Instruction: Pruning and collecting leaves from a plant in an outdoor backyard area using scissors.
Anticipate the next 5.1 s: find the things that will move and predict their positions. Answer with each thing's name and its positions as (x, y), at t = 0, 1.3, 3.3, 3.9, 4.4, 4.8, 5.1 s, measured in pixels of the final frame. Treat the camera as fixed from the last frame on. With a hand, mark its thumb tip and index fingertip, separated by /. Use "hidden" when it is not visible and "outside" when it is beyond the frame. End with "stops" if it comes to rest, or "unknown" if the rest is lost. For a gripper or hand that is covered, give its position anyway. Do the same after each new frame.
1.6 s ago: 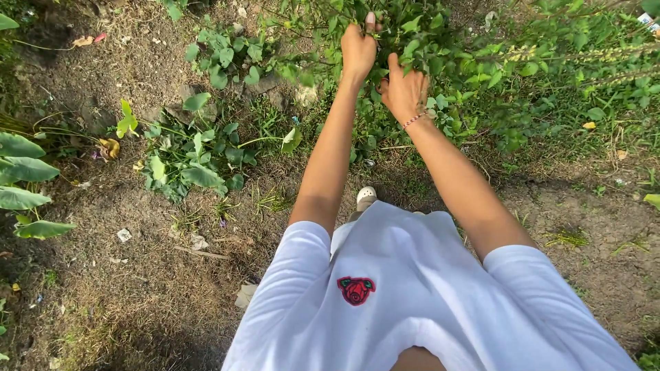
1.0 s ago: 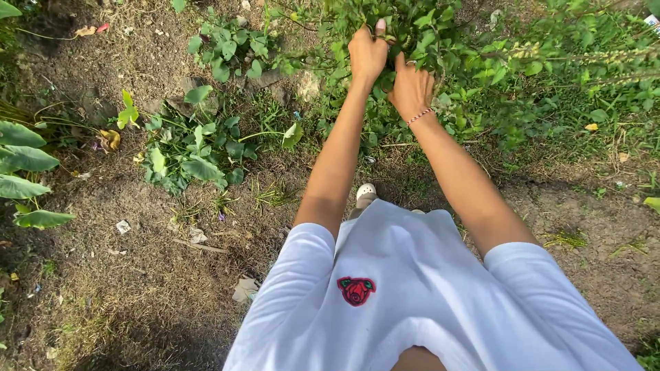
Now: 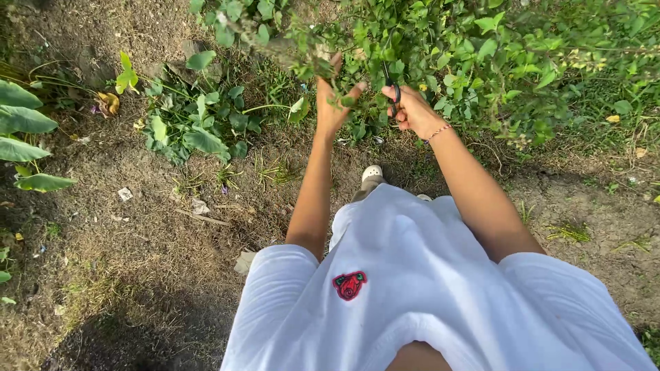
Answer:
black and red scissors: (393, 89) (391, 43) (463, 50) (472, 57) (465, 90) (493, 79) (496, 82)
bunch of leafy green stems: (328, 57) outside hidden (522, 13) (529, 25) (547, 37) (567, 14)
left hand: (362, 84)/(335, 54) (391, 7)/outside unknown
right hand: (383, 89)/(391, 99) (382, 64)/(420, 33) (455, 62)/(477, 51) (462, 69)/(489, 56) (458, 93)/(483, 98) (480, 85)/(513, 78) (480, 90)/(511, 86)

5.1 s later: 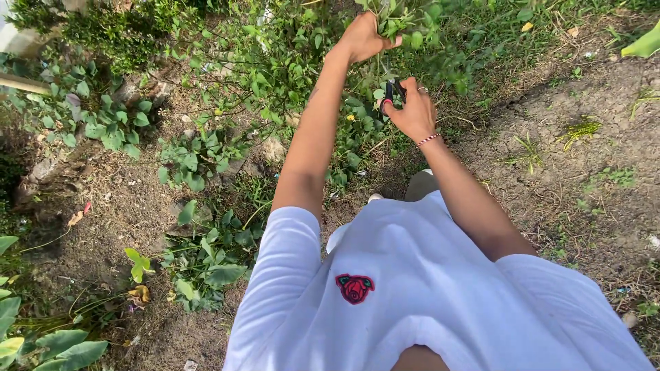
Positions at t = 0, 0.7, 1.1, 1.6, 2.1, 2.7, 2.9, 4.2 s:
black and red scissors: (391, 90) (391, 76) (403, 45) (430, 79) (425, 44) (428, 32) outside (394, 26)
bunch of leafy green stems: (397, 18) outside outside outside (414, 5) outside outside outside
left hand: (401, 43)/(394, 24) (417, 3)/(399, 0) outside outside (420, 36)/(411, 17) (381, 0)/outside outside outside/(359, 1)
right hand: (385, 102)/(404, 84) (390, 86)/(405, 67) (398, 54)/(414, 27) (426, 87)/(440, 72) (419, 57)/(426, 36) (430, 44)/(437, 25) (427, 7)/outside (394, 29)/outside

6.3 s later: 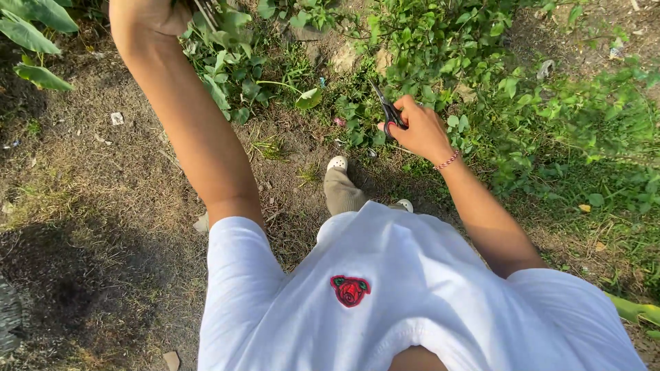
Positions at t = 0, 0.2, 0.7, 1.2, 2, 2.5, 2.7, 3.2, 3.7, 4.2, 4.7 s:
black and red scissors: (389, 110) (363, 88) (329, 57) (331, 57) (334, 47) (343, 13) (370, 1) (365, 5) (346, 16) (349, 25) (327, 23)
bunch of leafy green stems: hidden hidden outside (336, 2) (323, 16) outside outside outside outside outside outside
right hand: (383, 127)/(400, 112) (357, 105)/(374, 91) (318, 70)/(338, 64) (320, 52)/(332, 66) (335, 35)/(333, 50) (348, 5)/(336, 20) outside/(371, 4) outside/(364, 13) outside/(340, 18) (343, 12)/(344, 31) (319, 17)/(319, 34)

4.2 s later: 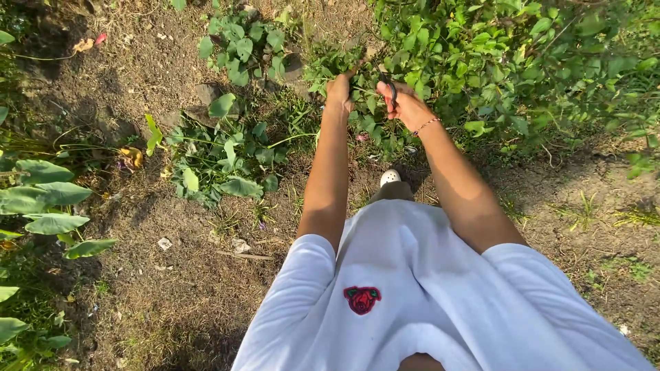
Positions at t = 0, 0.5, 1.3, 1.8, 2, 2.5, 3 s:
black and red scissors: (390, 91) (376, 109) (606, 7) (546, 25) (512, 12) (508, 9) (636, 47)
bunch of leafy green stems: (332, 62) (303, 64) outside outside outside outside outside
left hand: (353, 70)/(355, 69) (333, 76)/(334, 75) outside outside outside outside outside
right hand: (379, 84)/(384, 97) (368, 111)/(369, 122) (583, 25)/outside (537, 8)/(516, 41) outside/(494, 32) (493, 17)/(493, 32) (614, 68)/(603, 57)

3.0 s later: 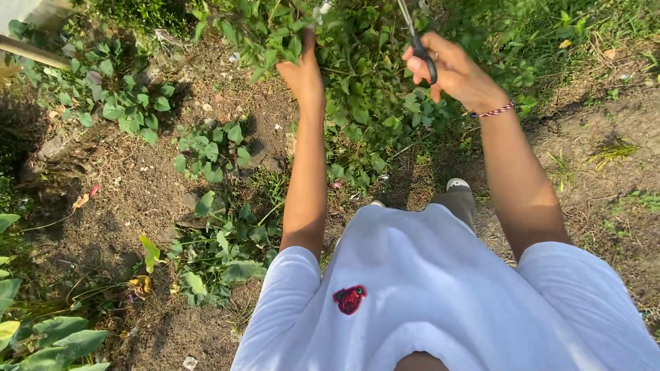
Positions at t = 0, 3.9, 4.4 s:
black and red scissors: (418, 46) outside outside
bunch of leafy green stems: (278, 31) hidden outside
right hand: (411, 64)/(409, 60) outside outside

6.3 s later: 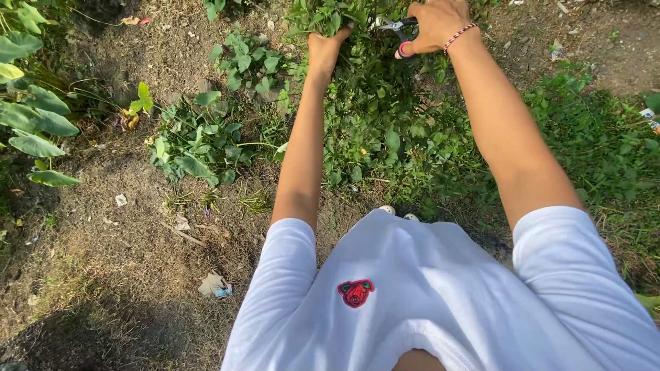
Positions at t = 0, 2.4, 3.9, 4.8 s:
black and red scissors: (401, 29) (500, 84) (463, 168) (436, 137)
bunch of leafy green stems: (326, 16) (208, 124) (404, 164) (379, 154)
left hand: (350, 27)/(347, 29) (239, 126)/(236, 121) (412, 179)/(417, 184) (401, 166)/(400, 174)
right hand: (401, 53)/(411, 14) (508, 79)/(504, 79) (455, 171)/(452, 171) (428, 129)/(433, 139)

